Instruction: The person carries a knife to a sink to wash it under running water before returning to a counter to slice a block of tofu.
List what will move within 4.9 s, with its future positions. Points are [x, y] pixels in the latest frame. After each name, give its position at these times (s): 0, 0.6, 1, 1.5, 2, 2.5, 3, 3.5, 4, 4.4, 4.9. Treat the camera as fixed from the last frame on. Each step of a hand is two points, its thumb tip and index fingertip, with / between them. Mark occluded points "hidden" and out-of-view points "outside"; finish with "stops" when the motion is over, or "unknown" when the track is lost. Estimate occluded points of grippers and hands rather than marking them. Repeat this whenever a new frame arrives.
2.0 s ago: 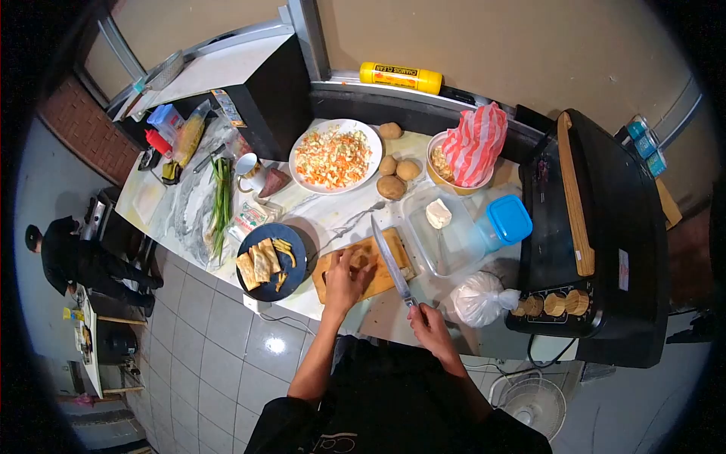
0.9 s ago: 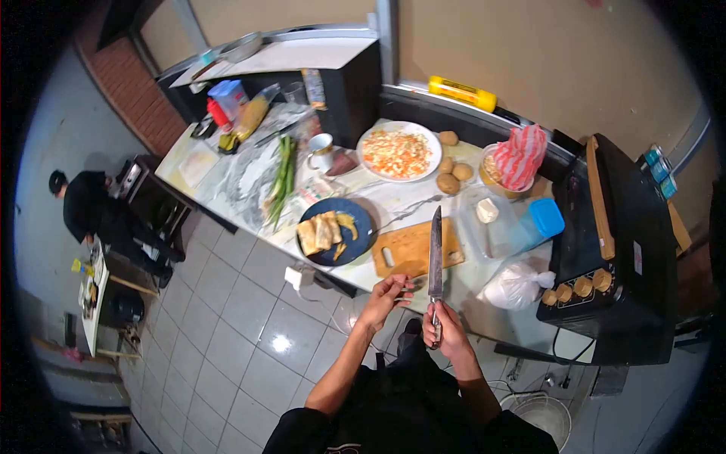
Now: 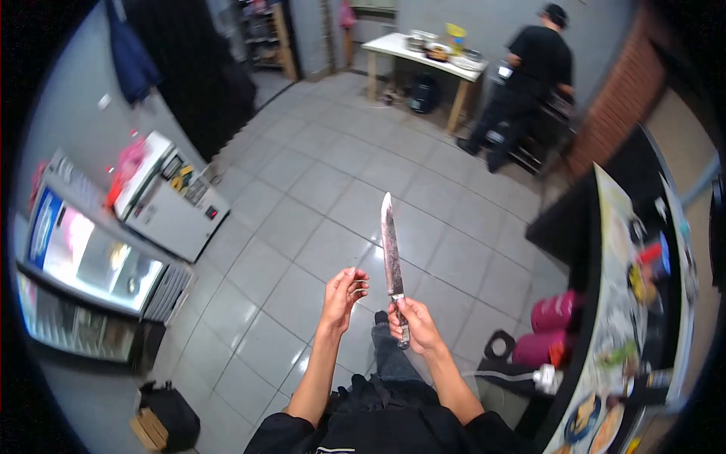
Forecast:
large steel kitchen knife: [394, 272] [285, 131] [281, 82] [288, 50] [306, 35] [336, 24] [353, 12] [378, 8] [380, 6] [378, 5] [353, 7]
left hand: [354, 271]/[363, 275] [278, 126]/[278, 126] [273, 77]/[274, 78] [282, 47]/[282, 48] [296, 32]/[298, 34] [329, 24]/[329, 27] [346, 14]/[345, 15] [373, 11]/[373, 12] [377, 6]/[379, 8] [377, 4]/[377, 6] [351, 7]/[352, 8]
right hand: [400, 302]/[392, 312] [296, 140]/[295, 148] [287, 87]/[286, 93] [292, 52]/[291, 55] [307, 36]/[306, 38] [334, 26]/[332, 26] [352, 13]/[350, 14] [377, 8]/[375, 9] [382, 7]/[381, 8] [379, 5]/[379, 6] [353, 8]/[353, 9]

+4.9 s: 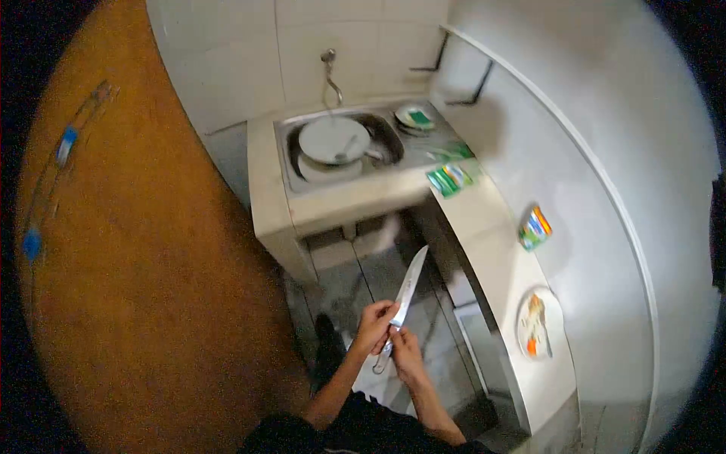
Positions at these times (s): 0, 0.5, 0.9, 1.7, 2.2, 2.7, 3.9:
large steel kitchen knife: [402, 310] [306, 189] [329, 153] [340, 133] [338, 128] [341, 136] [338, 125]
left hand: [395, 304]/[397, 312] [302, 186]/[304, 193] [326, 153]/[329, 158] [337, 127]/[340, 133] [335, 121]/[339, 126] [333, 122]/[334, 130] [338, 117]/[335, 122]
right hand: [392, 327]/[384, 331] [302, 200]/[296, 210] [328, 165]/[325, 172] [332, 57]/[335, 61] [350, 77]/[355, 80] [339, 126]/[335, 129] [342, 128]/[339, 137]

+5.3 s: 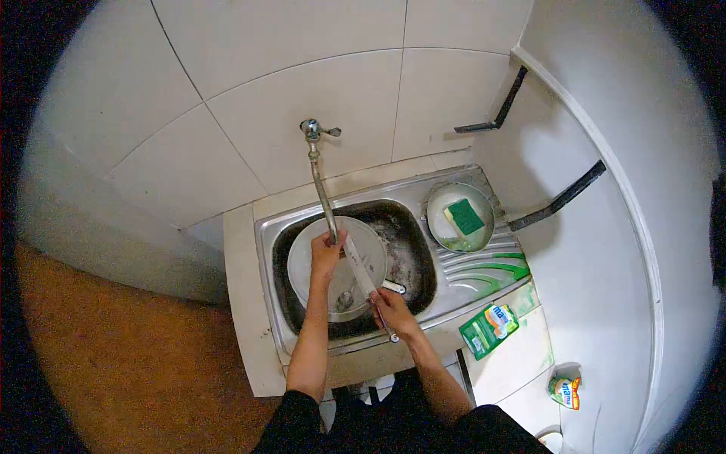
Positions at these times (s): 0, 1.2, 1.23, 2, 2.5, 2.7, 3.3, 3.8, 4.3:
large steel kitchen knife: [365, 281] [342, 264] [341, 266] [337, 284] [340, 293] [346, 297] [349, 296] [340, 298] [341, 297]
small light green scouring pad: [457, 243] [458, 243] [458, 244] [369, 278] [347, 273] [351, 268] [353, 253] [347, 252] [346, 248]
left hand: [345, 234]/[345, 238] [337, 243]/[343, 246] [338, 244]/[343, 246] [334, 282]/[341, 283] [337, 287]/[345, 293] [343, 291]/[349, 292] [345, 302]/[349, 301] [335, 302]/[340, 303] [339, 307]/[335, 290]
right hand: [373, 293]/[370, 304] [449, 243]/[463, 234] [448, 243]/[462, 234] [370, 281]/[377, 270] [345, 281]/[345, 265] [351, 280]/[349, 265] [350, 264]/[352, 248] [343, 265]/[345, 250] [343, 258]/[343, 243]

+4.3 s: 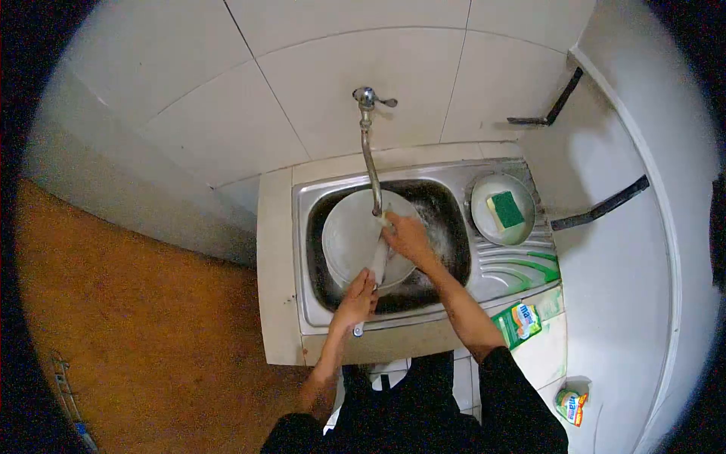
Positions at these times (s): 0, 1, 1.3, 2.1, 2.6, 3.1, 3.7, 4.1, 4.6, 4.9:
large steel kitchen knife: [375, 272] [370, 273] [369, 268] [390, 210] [382, 223] [375, 253] [372, 257] [370, 258] stops
small light green scouring pad: [386, 222] [382, 237] [381, 239] [426, 261] [414, 246] [386, 229] [390, 217] [382, 230] [384, 230] [390, 216]
left hand: [373, 282]/[370, 264] [369, 281]/[370, 275] [364, 269]/[368, 275] [382, 213]/[388, 227] [383, 237]/[378, 236] [373, 266]/[369, 262] [369, 268]/[369, 269] stops
right hand: [382, 232]/[384, 218] [374, 264]/[376, 248] [377, 250]/[383, 236] [420, 265]/[429, 253] [411, 251]/[417, 241] [381, 246]/[384, 232] [371, 248]/[373, 234] [378, 233]/[380, 222] [380, 229]/[383, 219] [384, 220]/[386, 212]

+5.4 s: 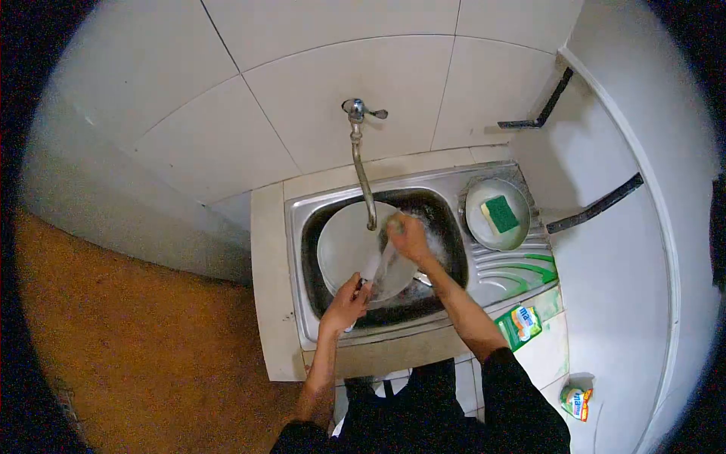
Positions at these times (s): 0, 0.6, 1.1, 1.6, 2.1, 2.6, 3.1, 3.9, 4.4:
small light green scouring pad: [394, 227] [390, 240] [392, 242] [392, 247] [388, 243] [382, 247] [409, 223] [384, 262] [372, 273]
left hand: [370, 287]/[365, 291] [368, 286]/[365, 290] [370, 284]/[373, 290] [369, 288]/[369, 294] [368, 293]/[369, 299] [360, 286]/[361, 286] [370, 306]/[368, 306] [366, 308]/[361, 298] [365, 302]/[363, 292]
right hand: [383, 241]/[385, 234] [382, 246]/[384, 239] [380, 252]/[384, 244] [386, 248]/[386, 239] [384, 246]/[388, 238] [379, 250]/[382, 245] [404, 221]/[411, 217] [381, 271]/[380, 261] [374, 283]/[370, 274]

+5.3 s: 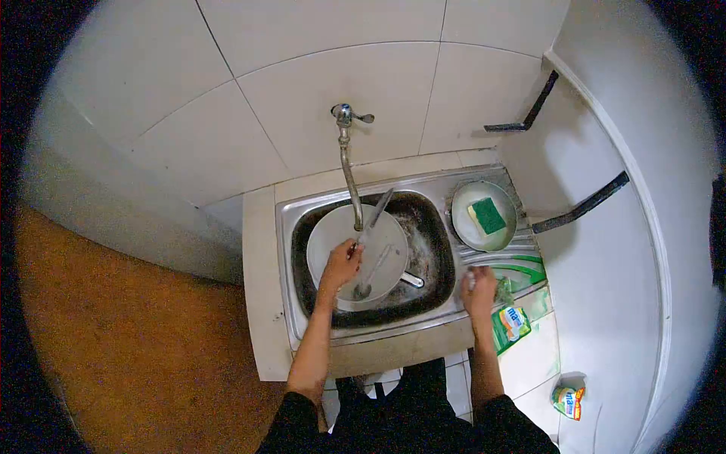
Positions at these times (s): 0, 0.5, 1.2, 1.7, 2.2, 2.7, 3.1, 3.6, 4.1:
large steel kitchen knife: [363, 238] [365, 238] [340, 272] [332, 278] [349, 262] [347, 265] [348, 269] [344, 275] [362, 246]
left hand: [362, 249]/[359, 255] [362, 236]/[366, 243] [332, 274]/[340, 280] [323, 284]/[330, 290] [341, 262]/[347, 270] [342, 265]/[347, 274] [343, 273]/[348, 281] [338, 279]/[344, 287] [357, 260]/[359, 250]
right hand: [465, 280]/[471, 269] [388, 250]/[384, 249] [359, 220]/[355, 229] [351, 221]/[348, 229] [356, 242]/[358, 247] [351, 243]/[355, 246] [360, 235]/[362, 238] [353, 244]/[357, 246] [388, 228]/[376, 228]

